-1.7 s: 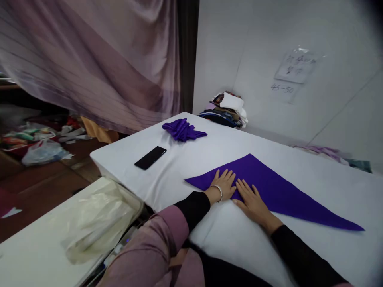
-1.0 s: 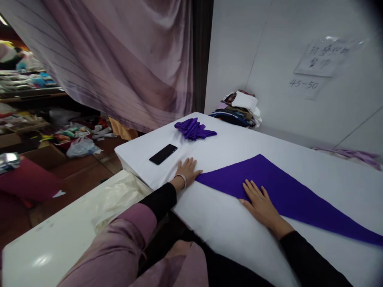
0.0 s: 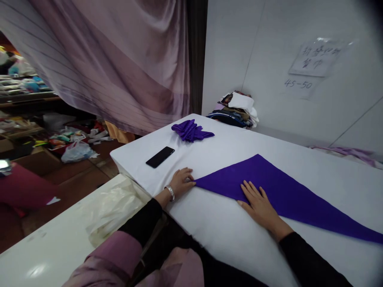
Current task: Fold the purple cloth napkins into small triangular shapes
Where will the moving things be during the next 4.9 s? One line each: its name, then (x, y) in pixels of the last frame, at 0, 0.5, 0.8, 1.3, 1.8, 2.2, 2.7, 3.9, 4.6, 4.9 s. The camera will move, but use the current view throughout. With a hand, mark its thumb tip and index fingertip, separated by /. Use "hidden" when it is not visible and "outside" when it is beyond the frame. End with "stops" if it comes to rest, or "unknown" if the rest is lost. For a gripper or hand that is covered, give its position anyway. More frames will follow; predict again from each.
left hand: (195, 184)/(193, 182) (193, 184)/(192, 184) (191, 183)/(189, 184) (207, 172)/(206, 171) (235, 190)/(233, 176) (235, 190)/(233, 176) unknown

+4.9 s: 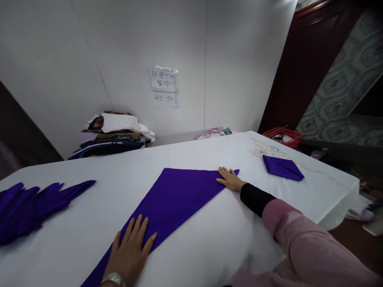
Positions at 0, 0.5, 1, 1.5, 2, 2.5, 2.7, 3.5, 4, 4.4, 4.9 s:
purple cloth napkin: (169, 201) (169, 201) (169, 201) (169, 201) (169, 201) (169, 201) (169, 201) (171, 209) (166, 210) (168, 213) (172, 217)
left hand: (150, 239)/(148, 222) (146, 244)/(149, 228) (153, 237)/(147, 219) (157, 236)/(149, 219) (188, 229)/(176, 208) (132, 268)/(115, 251) outside/(64, 286) outside outside outside (121, 229)/(128, 246)
right hand: (217, 179)/(217, 170) (226, 169)/(227, 163) unknown

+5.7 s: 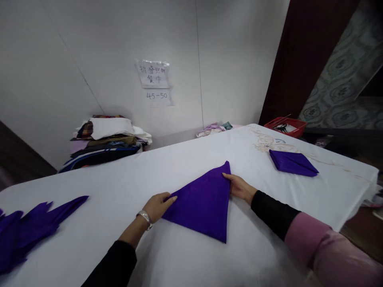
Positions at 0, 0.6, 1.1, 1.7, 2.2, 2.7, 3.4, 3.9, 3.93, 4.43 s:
purple cloth napkin: (203, 206) (203, 207) (203, 207) (202, 204) (202, 204) (203, 205) (201, 197) (197, 190) (194, 190) (193, 193)
left hand: (177, 197)/(173, 206) (180, 195)/(176, 203) (180, 195)/(177, 202) (176, 192)/(174, 200) (176, 192)/(175, 195) (174, 191)/(173, 193) (213, 222)/(212, 205) (192, 211)/(197, 212) (187, 210)/(192, 210) (175, 226)/(175, 213)
right hand: (221, 176)/(219, 177) (223, 169)/(224, 168) (224, 165)/(226, 168) (227, 163)/(227, 161) (229, 164)/(227, 160) (228, 164)/(227, 161) (229, 164)/(228, 165) (232, 166)/(230, 166) (233, 167)/(230, 166) (240, 186)/(236, 184)

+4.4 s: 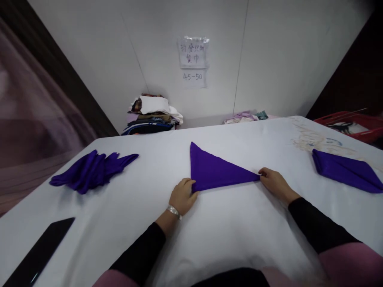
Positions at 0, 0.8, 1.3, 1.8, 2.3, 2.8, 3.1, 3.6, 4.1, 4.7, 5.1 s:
left hand: (196, 192)/(197, 182) (206, 186)/(209, 178) (217, 185)/(216, 174) (212, 188)/(218, 176) (214, 185)/(216, 173) (217, 185)/(216, 173) unknown
right hand: (262, 177)/(258, 174) (266, 184)/(261, 182) (260, 180)/(254, 173) (198, 184)/(203, 167) (216, 185)/(221, 169) (236, 184)/(239, 169) unknown

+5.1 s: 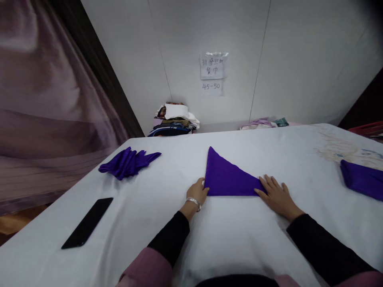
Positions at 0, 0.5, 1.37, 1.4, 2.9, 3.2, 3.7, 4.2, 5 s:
left hand: (207, 189)/(206, 180) (224, 185)/(217, 173) (219, 164)/(209, 157) (219, 163)/(208, 156) (227, 188)/(218, 173) (223, 187)/(214, 174) (217, 162)/(209, 156) (213, 152)/(207, 148) (233, 211)/(228, 188)
right hand: (258, 191)/(259, 178) (262, 199)/(261, 185) stops

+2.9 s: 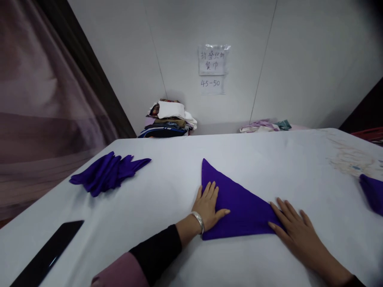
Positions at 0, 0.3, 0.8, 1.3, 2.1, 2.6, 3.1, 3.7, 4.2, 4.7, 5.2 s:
left hand: (230, 211)/(219, 188) (225, 209)/(214, 189) (218, 173)/(207, 164) (213, 160)/(206, 154) (239, 248)/(231, 211) (241, 247)/(231, 208) (239, 245)/(230, 209) (240, 245)/(230, 209) (228, 226)/(230, 210) (236, 244)/(229, 210) (235, 241)/(228, 209)
right hand: (272, 226)/(270, 204) (273, 225)/(271, 204) (273, 226)/(270, 204) (273, 228)/(271, 205) (273, 224)/(271, 203) (200, 209)/(198, 184) (188, 184)/(189, 171) (191, 163)/(193, 155) (200, 147)/(201, 143) (228, 217)/(225, 195) (324, 233)/(316, 212)

